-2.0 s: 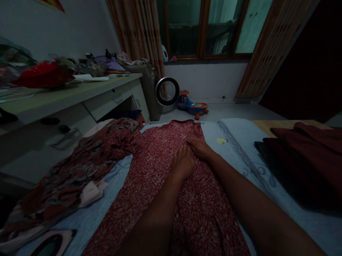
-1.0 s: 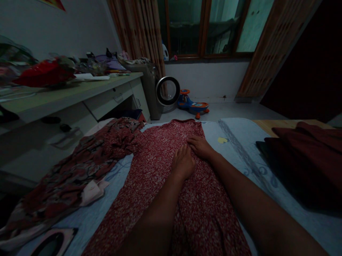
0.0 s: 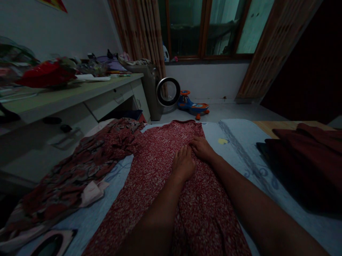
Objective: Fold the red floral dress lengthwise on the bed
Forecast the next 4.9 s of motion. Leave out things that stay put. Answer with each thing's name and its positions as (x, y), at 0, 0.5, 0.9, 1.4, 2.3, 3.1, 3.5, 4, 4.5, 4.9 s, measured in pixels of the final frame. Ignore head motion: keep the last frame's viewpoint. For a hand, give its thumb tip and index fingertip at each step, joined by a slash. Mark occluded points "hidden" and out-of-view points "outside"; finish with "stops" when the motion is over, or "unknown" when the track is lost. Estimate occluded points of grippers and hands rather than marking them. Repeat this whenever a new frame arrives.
red floral dress: (169, 178) (170, 177) (171, 176) (171, 175) (170, 176) (170, 178) (170, 182) (171, 189) (171, 198) (168, 200)
left hand: (192, 159)/(190, 148) (192, 159)/(190, 148) (192, 159)/(190, 149) (193, 159)/(190, 149) (193, 159)/(190, 148) (193, 160)/(190, 149) (192, 158)/(193, 151) (196, 163)/(192, 152) (196, 177)/(197, 169) (201, 218)/(194, 193)
right hand: (191, 145)/(189, 145) (195, 141)/(191, 138) (201, 129)/(196, 126) (198, 125)/(197, 124) unknown

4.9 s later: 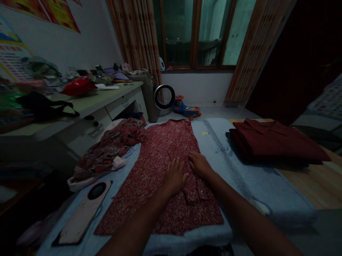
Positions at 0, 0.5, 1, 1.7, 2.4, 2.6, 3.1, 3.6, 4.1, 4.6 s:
left hand: (186, 174)/(183, 162) (187, 180)/(187, 169) (190, 189)/(192, 179) (193, 198)/(197, 189) (196, 199)/(201, 190) stops
right hand: (191, 162)/(188, 156) (200, 178)/(193, 171) (202, 191)/(197, 184) (207, 193)/(199, 181) (206, 191)/(199, 180) (206, 188)/(201, 176) (201, 187)/(198, 177) stops

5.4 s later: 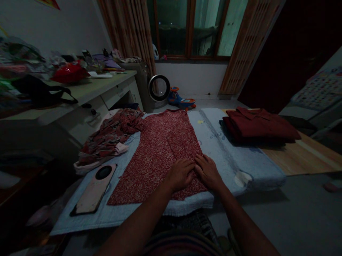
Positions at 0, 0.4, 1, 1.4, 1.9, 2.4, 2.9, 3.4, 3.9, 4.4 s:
left hand: (193, 174)/(198, 167) (192, 166)/(197, 162) (194, 156)/(198, 153) (196, 157)/(199, 153) (195, 156)/(199, 153) (197, 156)/(199, 154) (196, 154)/(199, 152) (168, 140)/(173, 138) (170, 142)/(172, 139) (171, 142)/(173, 140)
right hand: (196, 166)/(194, 158) (198, 164)/(196, 155) (199, 166)/(195, 162) (203, 166)/(197, 163) (202, 166)/(197, 166) (203, 167)/(196, 163) (203, 167)/(198, 166) (187, 157)/(180, 156) (174, 152)/(171, 151) (180, 168)/(175, 166)

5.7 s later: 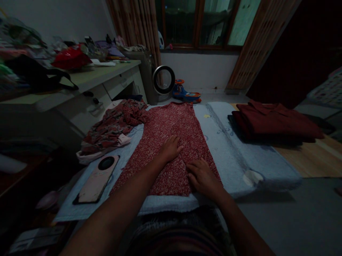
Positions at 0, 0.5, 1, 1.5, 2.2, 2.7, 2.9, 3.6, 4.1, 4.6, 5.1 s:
left hand: (182, 146)/(180, 139) (189, 165)/(189, 162) (187, 165)/(190, 166) (187, 168)/(192, 170) (187, 169)/(192, 170) (192, 171)/(191, 170) (194, 173)/(191, 170) (193, 175)/(190, 170) (194, 176)/(191, 170) (195, 174)/(191, 170) (193, 171)/(191, 169)
right hand: (191, 173)/(185, 169) (194, 170)/(191, 166) (195, 172)/(191, 169) (193, 168)/(195, 163) (194, 169)/(197, 155) (202, 169)/(202, 154) (201, 169)/(202, 158) (202, 170)/(202, 157) (200, 170)/(202, 158) (202, 167)/(201, 158) (204, 168)/(201, 159)

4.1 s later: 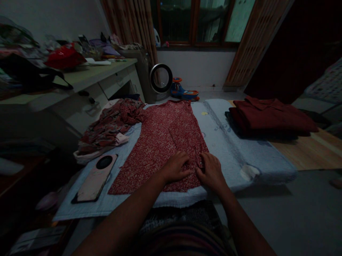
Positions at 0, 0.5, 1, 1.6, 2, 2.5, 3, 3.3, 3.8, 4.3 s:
left hand: (192, 172)/(189, 166) (193, 171)/(189, 166) (190, 167)/(189, 166) (191, 167)/(189, 166) (191, 168)/(189, 165) (190, 168)/(189, 166) (188, 169)/(188, 166) (188, 169)/(188, 166) (187, 169)/(188, 166) (187, 165)/(189, 166)

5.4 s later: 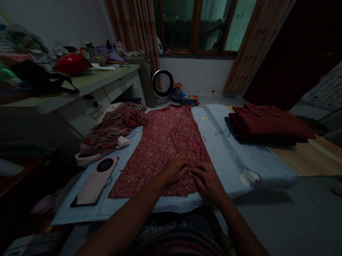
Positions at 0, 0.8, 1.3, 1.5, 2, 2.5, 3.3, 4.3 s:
left hand: (187, 168)/(188, 169) (184, 162)/(182, 160) (188, 162)/(187, 155) (187, 164)/(188, 153) (182, 152)/(182, 142) (181, 148)/(181, 141) (180, 146)/(181, 140) (187, 153)/(189, 147)

